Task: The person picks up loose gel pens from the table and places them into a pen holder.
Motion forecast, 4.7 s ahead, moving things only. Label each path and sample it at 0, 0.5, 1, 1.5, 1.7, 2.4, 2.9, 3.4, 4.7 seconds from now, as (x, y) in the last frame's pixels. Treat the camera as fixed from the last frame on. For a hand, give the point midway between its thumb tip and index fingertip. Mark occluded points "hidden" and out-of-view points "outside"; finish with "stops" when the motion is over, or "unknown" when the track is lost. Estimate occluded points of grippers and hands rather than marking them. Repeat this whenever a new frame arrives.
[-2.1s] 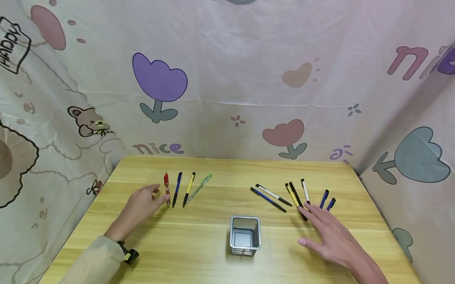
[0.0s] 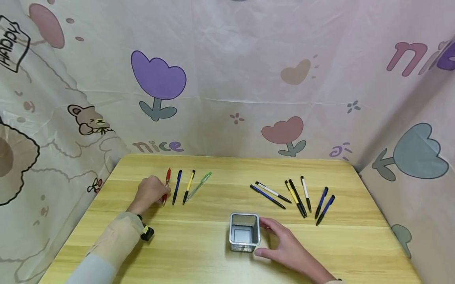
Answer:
red gel pen: (166, 186) (165, 183) (173, 178) (188, 178) (195, 181) (213, 188) (228, 203) (236, 213) (246, 224)
left hand: (160, 195) (159, 187) (167, 182) (183, 183) (190, 186) (210, 194) (224, 207) (232, 218) (230, 212)

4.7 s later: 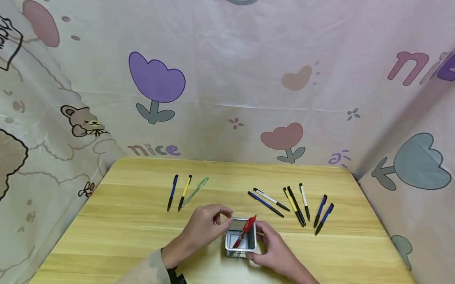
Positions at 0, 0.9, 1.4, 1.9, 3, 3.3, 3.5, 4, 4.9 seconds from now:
blue gel pen with black grip: (173, 192) (173, 192) (173, 192) (171, 191) (174, 190) (179, 189) (184, 189) (194, 189) (224, 200)
left hand: (227, 220) (182, 188) (167, 193) (165, 193) (169, 192) (176, 188) (179, 188) (190, 189) (220, 203)

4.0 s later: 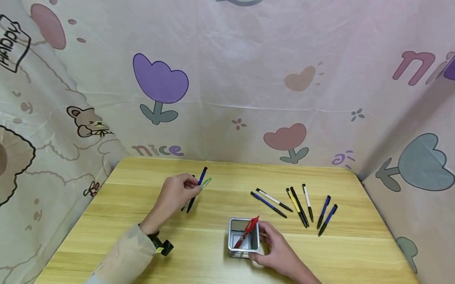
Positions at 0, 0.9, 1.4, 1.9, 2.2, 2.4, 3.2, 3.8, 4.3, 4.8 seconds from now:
blue gel pen with black grip: (197, 189) (227, 201) (241, 214) (249, 227) (252, 231) (252, 232) (250, 235) stops
left hand: (193, 189) (223, 203) (236, 216) (245, 235) (247, 239) (247, 238) (241, 216) (218, 194) (196, 186) (184, 190)

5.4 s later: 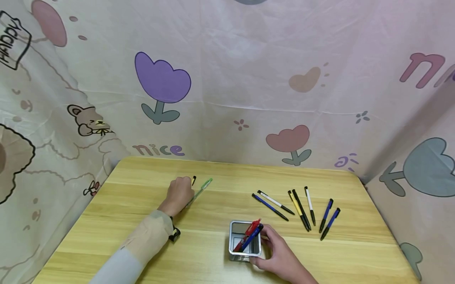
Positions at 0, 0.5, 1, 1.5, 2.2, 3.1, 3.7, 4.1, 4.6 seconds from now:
yellow gel pen with black grip: (193, 182) (191, 184) (197, 181) (215, 191) (236, 203) (245, 216) (246, 222) (247, 224) (247, 227)
left hand: (182, 192) (181, 191) (192, 184) (212, 188) (233, 202) (242, 219) (244, 224) (245, 225) (239, 212)

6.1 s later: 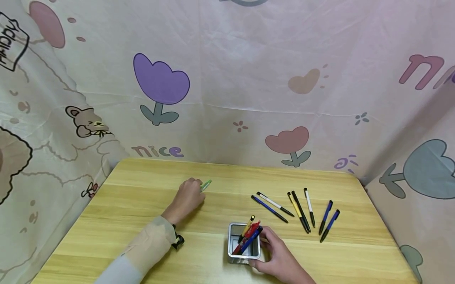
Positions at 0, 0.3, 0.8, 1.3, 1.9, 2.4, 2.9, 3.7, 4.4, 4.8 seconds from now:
translucent green gel pen: (204, 187) (203, 187) (203, 186) (205, 187) (216, 190) (222, 192) (228, 194) (241, 211) (245, 224) (245, 225)
left hand: (196, 192) (194, 192) (194, 197) (199, 193) (210, 194) (218, 193) (226, 195) (237, 216) (240, 230) (239, 233)

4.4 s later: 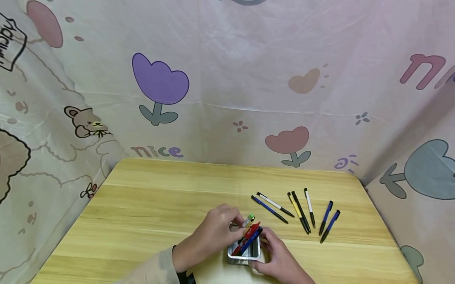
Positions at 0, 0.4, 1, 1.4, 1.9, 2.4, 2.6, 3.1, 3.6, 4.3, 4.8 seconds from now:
translucent green gel pen: (245, 225) (245, 226) (242, 228) (239, 232) stops
left hand: (240, 231) (238, 234) (237, 230) (234, 233) (229, 246) stops
right hand: (245, 248) (245, 249) (245, 250) (245, 249) (245, 249) (244, 249) (243, 250) (245, 252) (264, 232) (266, 213) (263, 211)

